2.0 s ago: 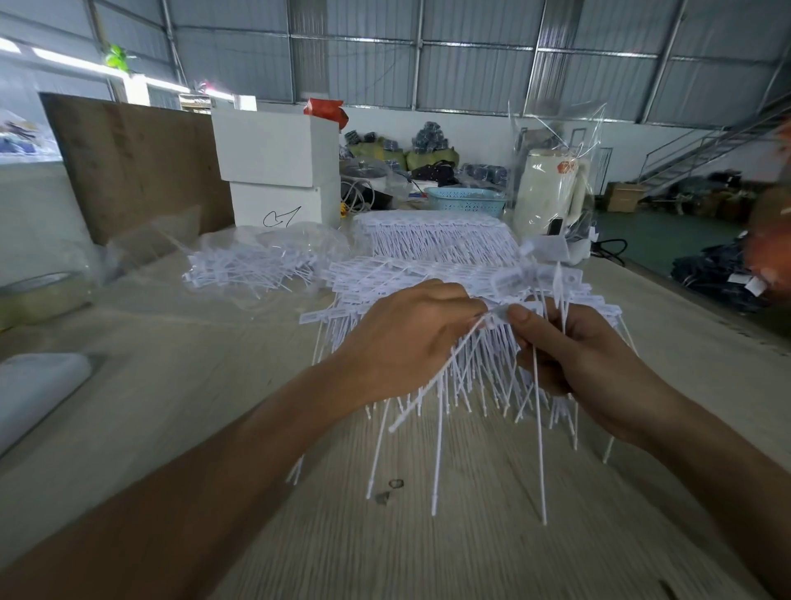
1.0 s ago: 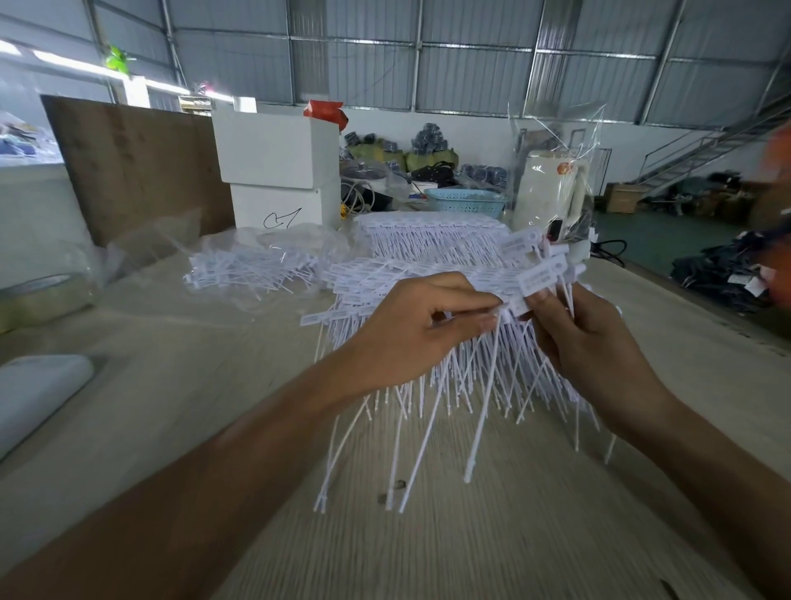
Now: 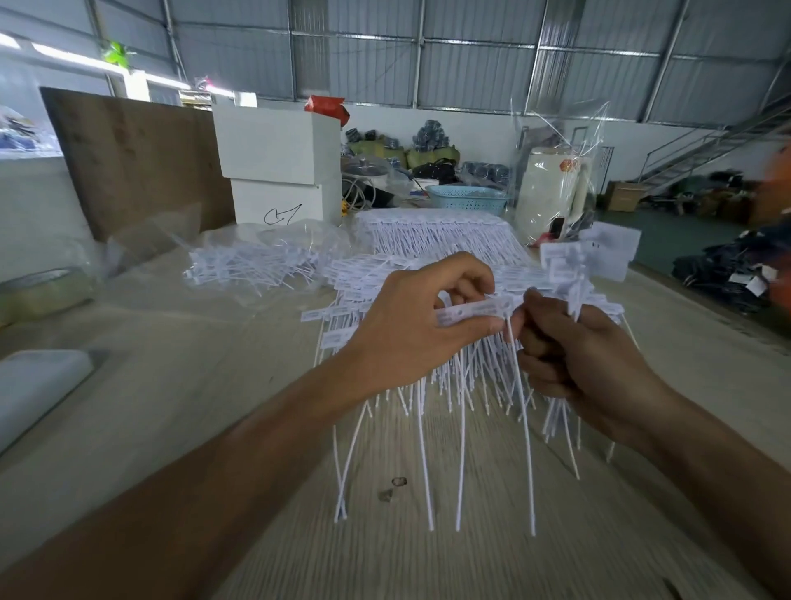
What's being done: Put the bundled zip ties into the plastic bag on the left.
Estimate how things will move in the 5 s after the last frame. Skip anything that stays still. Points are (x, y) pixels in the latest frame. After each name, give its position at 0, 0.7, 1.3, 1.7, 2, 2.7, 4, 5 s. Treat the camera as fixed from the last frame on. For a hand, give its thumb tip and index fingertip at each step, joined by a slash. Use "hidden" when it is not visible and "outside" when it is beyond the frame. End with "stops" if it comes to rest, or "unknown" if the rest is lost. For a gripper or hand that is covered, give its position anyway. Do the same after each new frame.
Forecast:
strip of joined white zip ties: (457, 314) (471, 321) (470, 325) (463, 321) (455, 309) (461, 318) (463, 314) (464, 308)
bundle of white zip ties: (577, 294) (567, 296) (563, 307) (557, 306) (552, 305) (564, 294) (554, 302) (550, 308)
left hand: (500, 323)/(486, 295) (480, 330)/(477, 315) (473, 318)/(473, 332) (473, 315)/(480, 318) (472, 302)/(477, 292) (491, 330)/(494, 313) (472, 320)/(471, 297) (476, 315)/(477, 304)
right hand: (528, 289)/(515, 335) (518, 302)/(527, 341) (512, 310)/(532, 351) (514, 302)/(541, 346) (515, 310)/(525, 363) (534, 288)/(570, 339) (507, 309)/(514, 347) (507, 314)/(513, 362)

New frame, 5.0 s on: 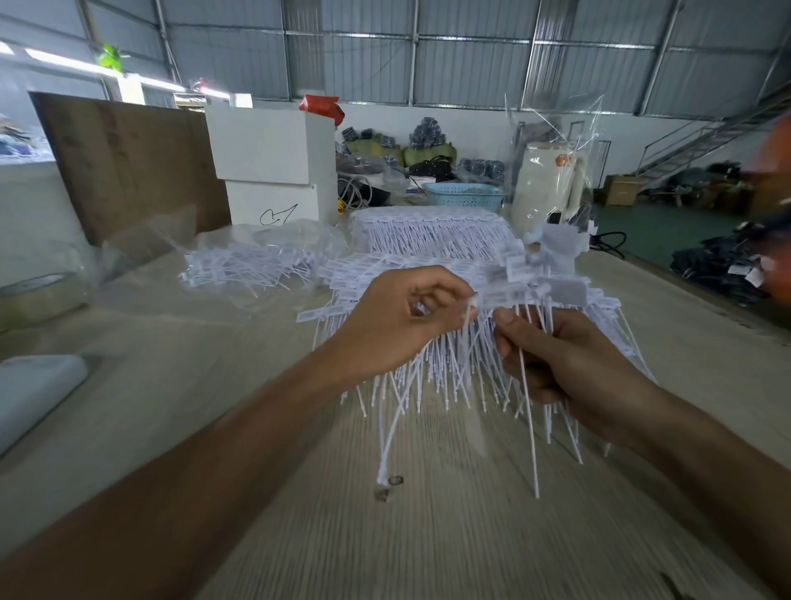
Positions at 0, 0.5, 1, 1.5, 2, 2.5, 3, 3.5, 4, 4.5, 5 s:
strip of joined white zip ties: (457, 306) (433, 320) (454, 308) (463, 316) (470, 316) (464, 314) (454, 301) (437, 307) (463, 320) (467, 316) (471, 316)
bundle of white zip ties: (544, 303) (569, 286) (534, 299) (546, 296) (541, 298) (539, 300) (526, 305) (530, 317) (520, 317) (529, 310) (528, 311)
left hand: (470, 312)/(471, 300) (459, 337)/(460, 311) (478, 317)/(477, 295) (462, 326)/(476, 295) (470, 317)/(469, 310) (465, 310)/(471, 313) (457, 290)/(475, 293) (458, 312)/(462, 298) (487, 336)/(471, 292) (475, 328)/(472, 306) (464, 319)/(462, 322)
right hand: (500, 311)/(507, 358) (547, 273)/(544, 313) (501, 300)/(492, 335) (503, 304)/(505, 338) (503, 306)/(507, 342) (504, 308)/(505, 343) (497, 311)/(520, 353) (501, 313)/(518, 360) (481, 324)/(502, 362) (493, 317)/(506, 351) (492, 321)/(524, 356)

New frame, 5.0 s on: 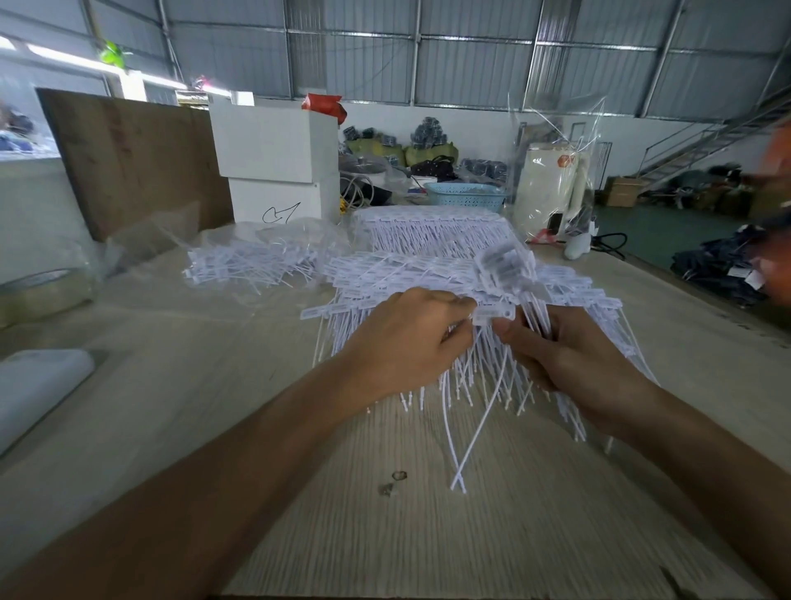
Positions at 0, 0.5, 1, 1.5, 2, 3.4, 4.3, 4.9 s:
strip of joined white zip ties: (475, 314) (468, 324) (465, 341) (426, 350) (457, 289) hidden hidden hidden
bundle of white zip ties: (531, 309) (519, 314) (520, 312) (575, 284) (524, 298) (483, 301) (321, 313) (242, 256)
clear plastic bag of zip ties: (240, 261) (240, 261) (240, 261) (240, 261) (240, 261) (240, 261) (228, 254) (235, 236)
left hand: (467, 318)/(466, 320) (452, 322)/(442, 341) (461, 340)/(485, 337) (439, 361)/(461, 359) (475, 283)/(484, 274) (504, 293)/(516, 326) (240, 278)/(246, 270) (236, 177)/(242, 180)
right hand: (495, 319)/(527, 354) (490, 326)/(505, 347) (494, 322)/(499, 353) (552, 278)/(559, 316) (507, 292)/(501, 313) (468, 335)/(459, 362) (346, 343)/(344, 372) (263, 271)/(246, 265)

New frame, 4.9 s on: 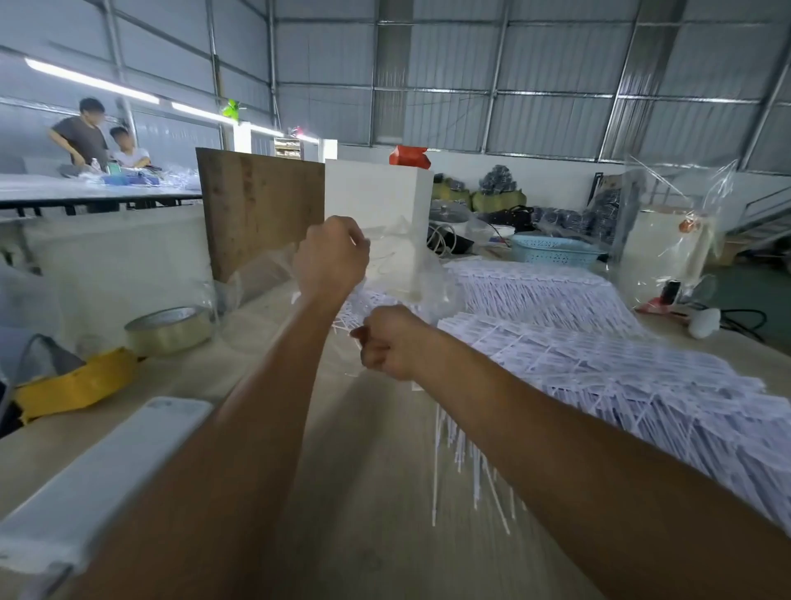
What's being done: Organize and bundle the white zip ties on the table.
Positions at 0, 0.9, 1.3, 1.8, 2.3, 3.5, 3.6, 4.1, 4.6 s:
clear plastic bag of zip ties: (346, 291) (358, 307) stops
long strip of joined white zip ties: hidden (529, 385) (607, 375) (651, 332) (614, 427) (494, 453) (493, 454) (488, 457) (494, 460)
left hand: (361, 236)/(364, 239) (437, 275)/(429, 265) (523, 378)/(515, 376) (554, 338)/(556, 325) (557, 365)/(544, 363) (664, 467)/(639, 458) (663, 462)/(635, 458) (668, 457)/(649, 448) (669, 452)/(670, 440)
right hand: (375, 332)/(362, 326) (659, 394)/(633, 387) (730, 400)/(716, 377) outside/(786, 343) (743, 452)/(734, 443) (693, 452)/(695, 458) (688, 449)/(694, 456) (688, 443)/(676, 431) (710, 428)/(747, 478)

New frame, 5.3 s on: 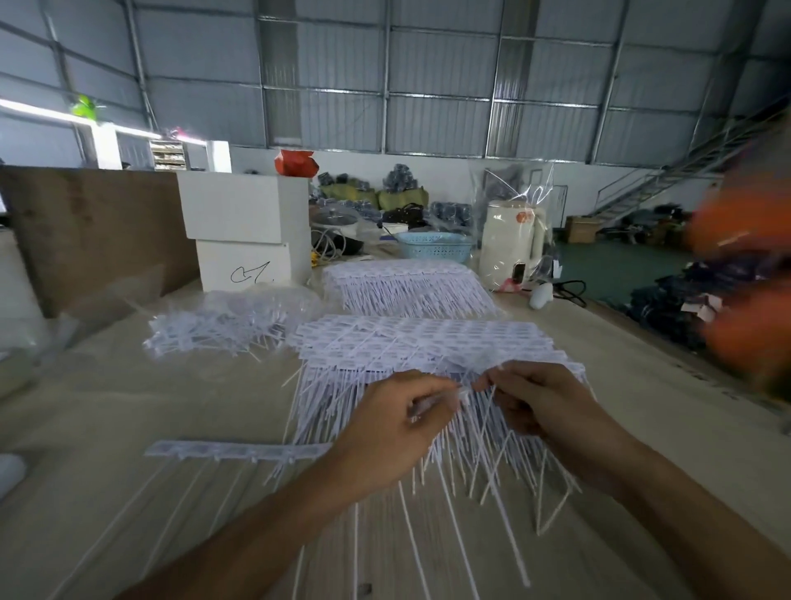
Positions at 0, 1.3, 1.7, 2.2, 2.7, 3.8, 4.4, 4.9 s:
long strip of joined white zip ties: (311, 452) (312, 428) (315, 430) (316, 441) (313, 431) (323, 424) stops
small bunch of white zip ties: (492, 386) (488, 381) (491, 385) (484, 376) (481, 383) (477, 374) stops
left hand: (453, 396)/(464, 386) (438, 405)/(435, 381) (438, 408)/(433, 390) (440, 414)/(443, 428) (454, 436)/(451, 414) (436, 401)/(450, 377) (441, 411)/(443, 401) (432, 398)/(445, 399)
right hand: (493, 369)/(477, 394) (461, 388)/(485, 428) (456, 388)/(474, 431) (459, 397)/(475, 436) (470, 382)/(496, 434) (465, 375)/(458, 429) (459, 395)/(472, 428) (462, 394)/(464, 426)

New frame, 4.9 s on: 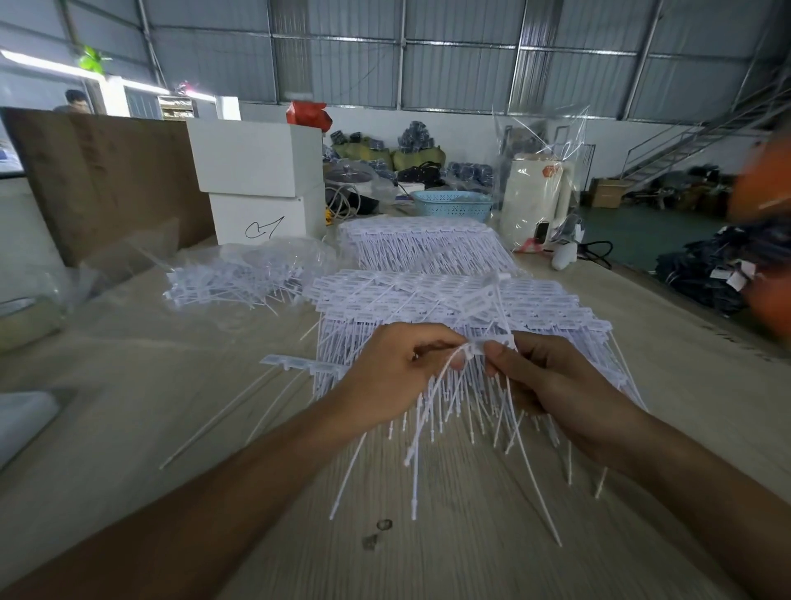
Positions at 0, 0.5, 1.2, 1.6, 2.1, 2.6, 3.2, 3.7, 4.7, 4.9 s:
long strip of joined white zip ties: (344, 372) (341, 369) (335, 367) (337, 366) (347, 372) (359, 356) (338, 389) (336, 382) (339, 377) (356, 363)
small bunch of white zip ties: (507, 324) (505, 320) (516, 312) (521, 313) (509, 325) (505, 322) (505, 321) (507, 322) (508, 315) (493, 322)
left hand: (455, 349)/(468, 350) (462, 352)/(463, 332) (457, 341)/(458, 321) (461, 349)/(467, 328) (474, 361)/(472, 336) (478, 365)/(474, 327) (457, 357)/(465, 336) (459, 355)/(467, 348) (458, 351)/(460, 324) (465, 350)/(461, 331)
right hand: (488, 343)/(489, 376) (489, 337)/(498, 378) (501, 325)/(513, 376) (509, 324)/(497, 359) (507, 333)/(498, 363) (487, 342)/(497, 369) (489, 337)/(493, 373) (493, 345)/(497, 375) (499, 331)/(498, 372) (479, 344)/(485, 384)

